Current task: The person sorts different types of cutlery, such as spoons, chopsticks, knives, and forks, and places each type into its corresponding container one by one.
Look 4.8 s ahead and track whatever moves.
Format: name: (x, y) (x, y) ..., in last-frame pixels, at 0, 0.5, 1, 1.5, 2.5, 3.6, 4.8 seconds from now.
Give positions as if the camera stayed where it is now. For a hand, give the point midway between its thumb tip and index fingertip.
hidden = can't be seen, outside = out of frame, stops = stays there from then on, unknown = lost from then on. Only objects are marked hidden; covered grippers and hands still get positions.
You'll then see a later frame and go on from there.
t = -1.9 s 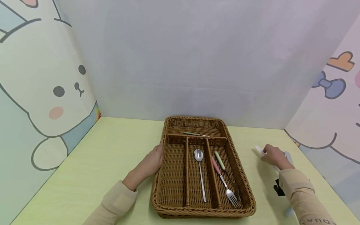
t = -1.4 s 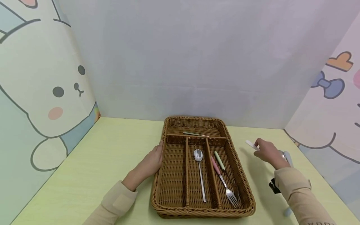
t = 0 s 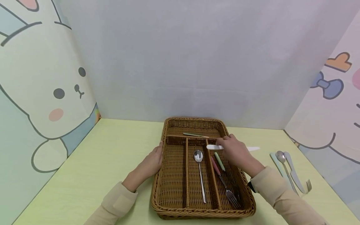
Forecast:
white knife: (233, 148) (221, 149) (211, 152) (196, 155) (181, 168) (180, 174) (180, 174)
right hand: (223, 150) (212, 153) (200, 157) (189, 165) (181, 181) (180, 176) (209, 152)

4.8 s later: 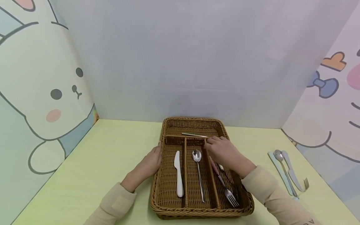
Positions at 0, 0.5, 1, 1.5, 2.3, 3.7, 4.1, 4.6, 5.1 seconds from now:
pale blue knife: (280, 172) (280, 172) hidden hidden hidden (278, 170) (278, 169) (276, 167) (274, 165)
right hand: (208, 152) (229, 148) (249, 151) (263, 156) (274, 163) (280, 162) (279, 163) (277, 164) (273, 164)

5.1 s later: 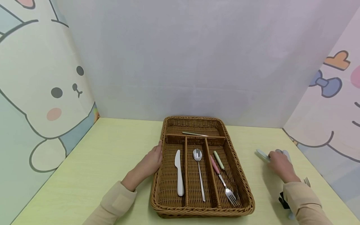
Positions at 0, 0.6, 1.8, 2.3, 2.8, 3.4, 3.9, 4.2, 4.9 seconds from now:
pale blue knife: (275, 164) (270, 159) (250, 153) (240, 152) (226, 152) (207, 154) (190, 161) (182, 165) (179, 173)
right hand: (274, 164) (267, 158) (244, 152) (232, 152) (217, 155) (202, 163) (189, 171) (182, 174) (178, 181)

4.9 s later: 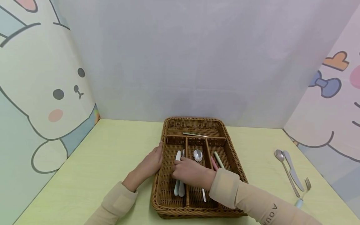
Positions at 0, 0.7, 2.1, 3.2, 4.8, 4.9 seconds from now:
right hand: (178, 181) (180, 178) (223, 148) (267, 154) (290, 169) (290, 168)

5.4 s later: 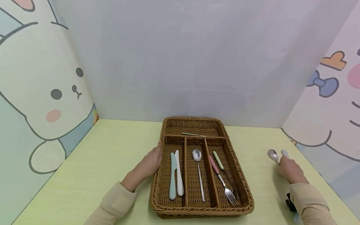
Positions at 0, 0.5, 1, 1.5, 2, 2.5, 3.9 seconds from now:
long steel spoon: (285, 170) (284, 168) (278, 165) (269, 159) (254, 155) (237, 155) (215, 167)
right hand: (286, 169) (286, 169) (279, 167) (269, 161) (253, 156) (238, 157) (211, 164)

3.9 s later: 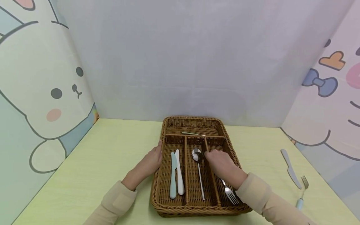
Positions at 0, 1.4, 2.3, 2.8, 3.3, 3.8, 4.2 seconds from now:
long steel spoon: (215, 166) (204, 172) (199, 178) stops
right hand: (211, 163) (202, 182) (199, 182) (199, 172) (212, 163) (237, 156) (253, 156)

